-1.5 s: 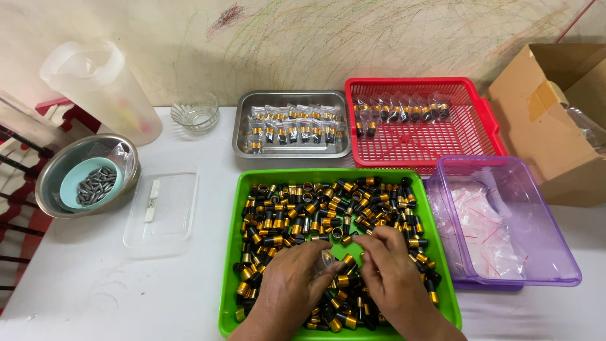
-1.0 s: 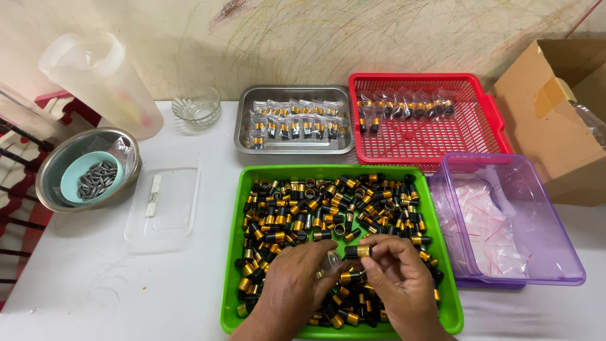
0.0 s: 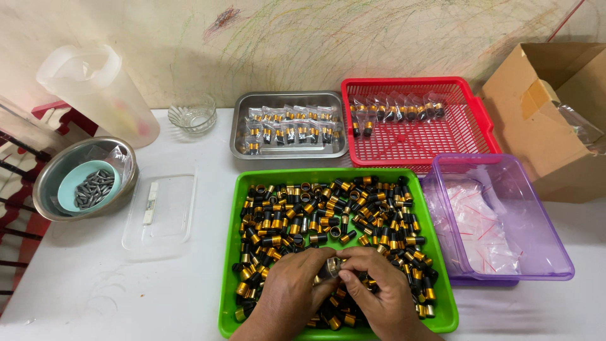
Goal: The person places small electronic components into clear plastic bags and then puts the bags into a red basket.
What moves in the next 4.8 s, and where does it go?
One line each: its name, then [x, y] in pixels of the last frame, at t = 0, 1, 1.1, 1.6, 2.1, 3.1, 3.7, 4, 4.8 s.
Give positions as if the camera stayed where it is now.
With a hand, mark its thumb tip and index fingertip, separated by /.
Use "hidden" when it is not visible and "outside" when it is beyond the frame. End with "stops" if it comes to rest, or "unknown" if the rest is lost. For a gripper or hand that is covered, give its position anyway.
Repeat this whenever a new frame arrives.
small clear zip bag: [328, 269] [331, 263] [333, 261] [339, 257] [336, 268] [294, 228] [287, 237] [300, 242] [312, 260]
large black and gold component: [330, 267] [331, 264] [333, 263] [336, 259] [335, 270] [285, 239] hidden hidden hidden
left hand: [339, 276]/[334, 257] [346, 279]/[340, 251] [346, 278]/[341, 250] [343, 275]/[339, 245] [345, 279]/[345, 256] [305, 243]/[296, 218] [306, 240]/[304, 242] [318, 248]/[322, 241] [340, 267]/[328, 247]
right hand: [344, 273]/[340, 269] [349, 266]/[343, 266] [352, 264]/[344, 262] [353, 263]/[350, 237] [333, 277]/[326, 264] [378, 244]/[374, 223] [396, 229]/[391, 214] [378, 248]/[372, 239] [375, 238]/[372, 227]

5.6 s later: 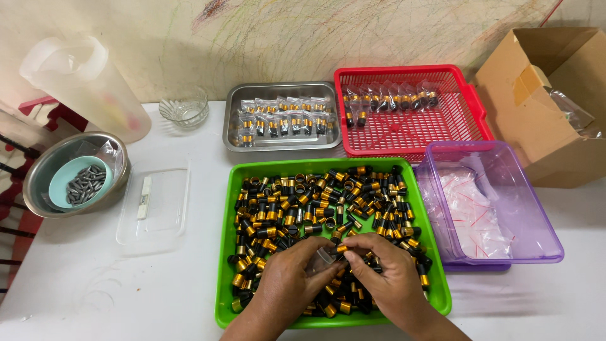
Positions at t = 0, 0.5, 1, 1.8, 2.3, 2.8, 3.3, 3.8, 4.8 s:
small clear zip bag: [322, 259] [324, 260] [335, 250] [313, 245] [308, 240] [292, 235] [294, 237] [300, 238] [302, 238]
large black and gold component: hidden hidden hidden [307, 251] [301, 248] [286, 245] [289, 248] [292, 248] [295, 248]
small black and gold component: [340, 249] [340, 251] [340, 252] [380, 228] hidden hidden hidden hidden hidden
left hand: [342, 268]/[333, 248] [335, 269]/[332, 248] [331, 253]/[338, 245] [326, 249]/[322, 242] [322, 244]/[319, 236] [308, 234]/[304, 227] [310, 236]/[307, 229] [315, 238]/[311, 231] [317, 238]/[313, 233]
right hand: [347, 257]/[343, 245] [334, 269]/[329, 260] [349, 253]/[343, 256] [389, 230]/[378, 227] [378, 227]/[372, 219] [360, 238]/[356, 229] [317, 284]/[321, 280] [318, 281]/[322, 271] [326, 277]/[323, 256]

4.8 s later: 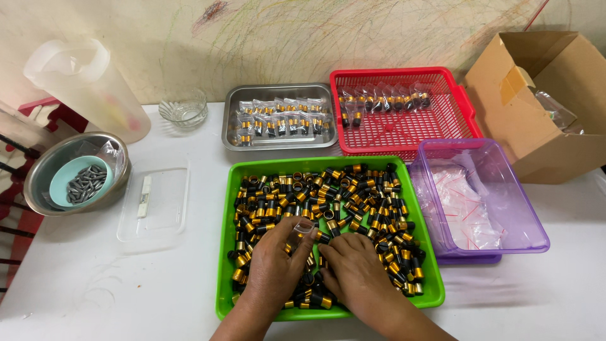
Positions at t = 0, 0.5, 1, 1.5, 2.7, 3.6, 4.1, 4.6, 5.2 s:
small clear zip bag: [300, 232] [301, 232] [302, 231] [305, 235] [311, 238] [320, 251] stops
small black and gold component: hidden hidden [356, 227] [361, 225] [344, 235] [326, 244] stops
left hand: [314, 232]/[311, 227] [316, 234]/[312, 229] [316, 233]/[314, 230] [320, 236]/[317, 231] [325, 242]/[320, 235] [330, 255]/[336, 241] [331, 254]/[332, 251] [334, 255]/[331, 257] [334, 255]/[339, 245]
right hand: [323, 271]/[320, 251] [321, 260]/[320, 256] [354, 237]/[344, 228] [365, 226]/[341, 220] [346, 239]/[341, 225] [332, 249]/[334, 247] [334, 251]/[335, 245] [336, 246]/[336, 250] [340, 248]/[327, 244]

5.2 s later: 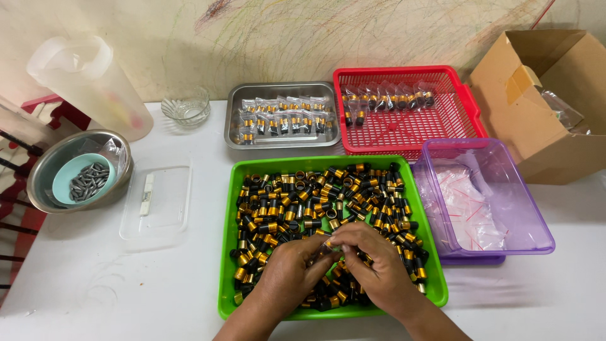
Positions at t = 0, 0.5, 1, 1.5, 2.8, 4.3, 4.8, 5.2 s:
small clear zip bag: [325, 250] [332, 262] [336, 267] [333, 261] [328, 248] [330, 245] [338, 244] [336, 245]
small black and gold component: [328, 245] [342, 258] [347, 264] [339, 257] [336, 245] [334, 248] [333, 252] hidden
left hand: [336, 255]/[341, 245] [347, 274]/[351, 269] [347, 278]/[345, 280] [344, 267]/[350, 261] [337, 258]/[331, 250] [338, 251]/[336, 239] [333, 248]/[334, 247] [337, 250]/[337, 245]
right hand: [343, 248]/[330, 244] [348, 263]/[341, 259] [358, 272]/[356, 265] [344, 259]/[349, 258] [348, 242]/[342, 248] [343, 250]/[334, 248] [341, 251]/[339, 251] [344, 249]/[343, 251]

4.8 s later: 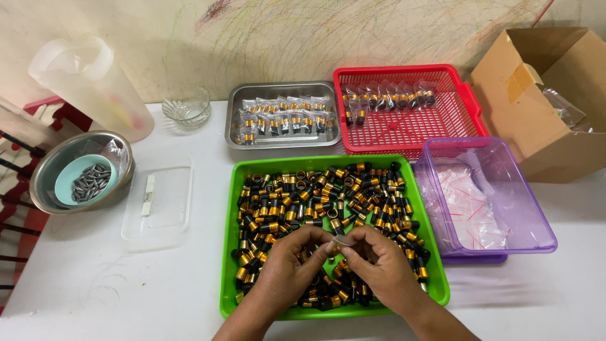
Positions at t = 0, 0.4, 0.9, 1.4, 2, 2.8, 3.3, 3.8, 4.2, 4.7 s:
right hand: [342, 250]/[340, 250] [345, 249]/[344, 250] [344, 250]/[344, 253] [346, 250]/[344, 251] [341, 254]/[341, 259] [342, 254]/[342, 260] [343, 254]/[343, 260] stops

